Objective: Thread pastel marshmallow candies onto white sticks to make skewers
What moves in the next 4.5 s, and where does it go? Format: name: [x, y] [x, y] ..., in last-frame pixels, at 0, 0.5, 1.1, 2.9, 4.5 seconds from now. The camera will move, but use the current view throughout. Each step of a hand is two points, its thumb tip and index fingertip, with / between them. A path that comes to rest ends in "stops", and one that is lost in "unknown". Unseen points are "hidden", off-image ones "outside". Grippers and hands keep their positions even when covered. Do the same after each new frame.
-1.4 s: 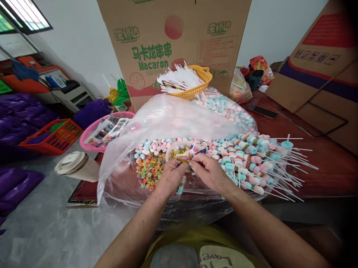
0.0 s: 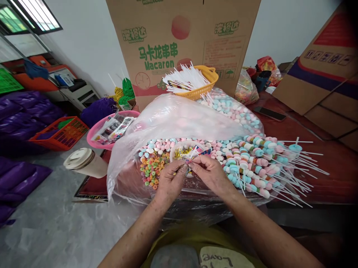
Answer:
wrapped marshmallow skewer: [187, 176] [188, 182] [193, 196] [214, 185] hidden
gold twist tie: [187, 162] [193, 165] [199, 169] [215, 179] hidden
left hand: [188, 167]/[191, 165] [197, 169]/[196, 167] [203, 176]/[200, 169] [214, 181]/[224, 197] [199, 158]/[197, 152]
right hand: [189, 164]/[191, 168] [195, 167]/[192, 172] [202, 174]/[210, 184] [226, 184]/[227, 198] unknown

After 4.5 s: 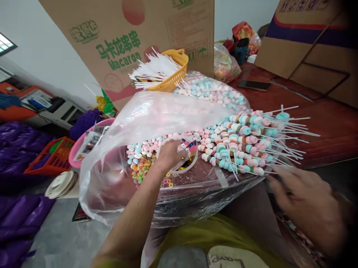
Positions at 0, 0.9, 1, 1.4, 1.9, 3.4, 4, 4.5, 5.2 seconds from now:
pastel marshmallow skewer with a green candy: hidden hidden hidden [244, 167] [244, 167] [227, 191] [226, 208] [222, 199] [224, 192]
clear printed candy wrapper: [189, 147] [202, 170] [203, 172] [214, 191] [213, 181] [203, 189] [203, 195] [203, 202] [205, 195]
left hand: [185, 152]/[183, 146] [191, 144]/[195, 143] [194, 145]/[197, 141] [216, 197]/[211, 201] [206, 189]/[201, 198] [218, 209]/[206, 189] [242, 251]/[233, 219] [209, 231]/[201, 217] [225, 227]/[209, 202]

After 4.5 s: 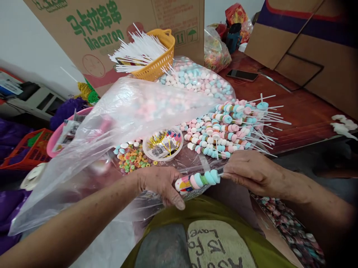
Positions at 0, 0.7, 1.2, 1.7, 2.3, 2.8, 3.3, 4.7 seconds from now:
pastel marshmallow skewer with a green candy: [198, 180] [200, 173] [198, 173] [192, 174] [194, 173] [190, 186] [188, 171] [180, 176]
clear printed candy wrapper: [182, 184] [185, 178] [184, 178] [180, 175] [183, 175] [182, 175] [181, 174] [185, 175]
left hand: [184, 208]/[179, 197] [199, 204]/[188, 184] [199, 207]/[191, 187] [187, 202]/[194, 170] [185, 181]/[180, 173] [204, 218]/[200, 190] [175, 188]/[176, 183] [178, 197]/[183, 183]
right hand: [227, 177]/[228, 179] [230, 167]/[229, 170] [226, 168]/[226, 169] [217, 173]/[220, 177] [218, 171]/[225, 178] [205, 181]/[208, 186] [212, 165]/[220, 171] [203, 170]/[209, 175]

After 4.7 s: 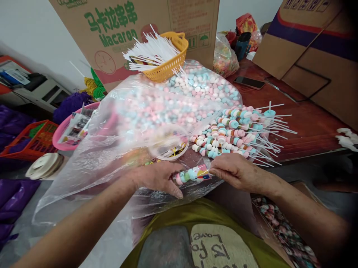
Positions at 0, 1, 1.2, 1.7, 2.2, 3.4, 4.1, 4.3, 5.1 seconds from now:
pastel marshmallow skewer with a green candy: [187, 176] [177, 198] [172, 200] [149, 180] [155, 182] [178, 181] [178, 184] [178, 180] [179, 180]
clear printed candy wrapper: [192, 175] [177, 198] [172, 200] [164, 191] [155, 181] [178, 181] [178, 183] [178, 180] [179, 180]
gold twist tie: hidden hidden hidden hidden [175, 149] [180, 159] [181, 159] [182, 162] [185, 161]
left hand: [185, 196]/[190, 183] [197, 189]/[190, 191] [193, 197]/[189, 202] [158, 172]/[162, 174] [160, 165]/[165, 169] [183, 165]/[189, 166] [182, 161]/[188, 165] [182, 162]/[184, 173] [184, 160]/[181, 161]
right hand: [211, 171]/[216, 177] [196, 183]/[181, 179] [194, 187]/[189, 186] [168, 154]/[174, 158] [187, 150]/[189, 156] [185, 162]/[187, 168] [185, 161]/[184, 164] [186, 164]/[184, 162] [193, 160]/[194, 169]

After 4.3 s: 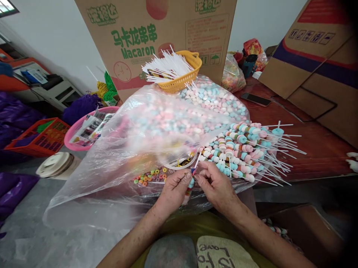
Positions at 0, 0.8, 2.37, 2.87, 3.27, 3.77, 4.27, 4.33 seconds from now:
pastel marshmallow skewer with a green candy: [188, 192] [189, 192] [209, 156] hidden hidden hidden hidden hidden
clear printed candy wrapper: [188, 191] [189, 191] [209, 157] hidden hidden hidden hidden hidden
clear printed candy wrapper: hidden hidden hidden hidden hidden [194, 170] [213, 179] [212, 178]
left hand: [194, 174]/[194, 184] [196, 172]/[192, 172] [222, 171]/[225, 183] [191, 147]/[190, 149] unknown
right hand: [196, 175]/[194, 174] [205, 173]/[204, 181] [216, 194]/[216, 203] unknown

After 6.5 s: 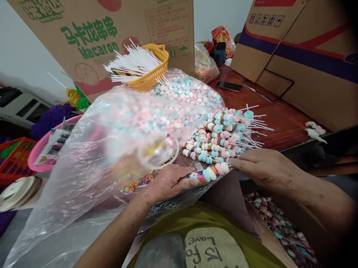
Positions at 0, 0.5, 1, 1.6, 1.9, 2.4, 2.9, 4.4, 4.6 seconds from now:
pink and blue marshmallow skewer: [208, 174] [200, 178] [187, 180] [174, 198] [173, 203] [154, 209] [125, 186] [116, 187] [124, 187]
clear printed candy wrapper: [194, 177] [196, 180] [190, 179] [178, 191] [175, 198] [155, 208] [133, 179] [120, 185] [128, 185]
left hand: [196, 184]/[197, 178] [206, 192]/[200, 177] [188, 202]/[189, 184] [190, 177]/[190, 185] [190, 186]/[188, 193] [187, 198]/[185, 205] [137, 182]/[146, 176] [125, 165]/[129, 170] [131, 163]/[137, 169]
right hand: [243, 164]/[230, 165] [229, 174]/[220, 178] [216, 177]/[207, 176] [198, 170]/[196, 161] [185, 176]/[187, 183] [190, 189]/[187, 191] [151, 147]/[156, 150] [152, 154]/[153, 150] [163, 148]/[162, 149]

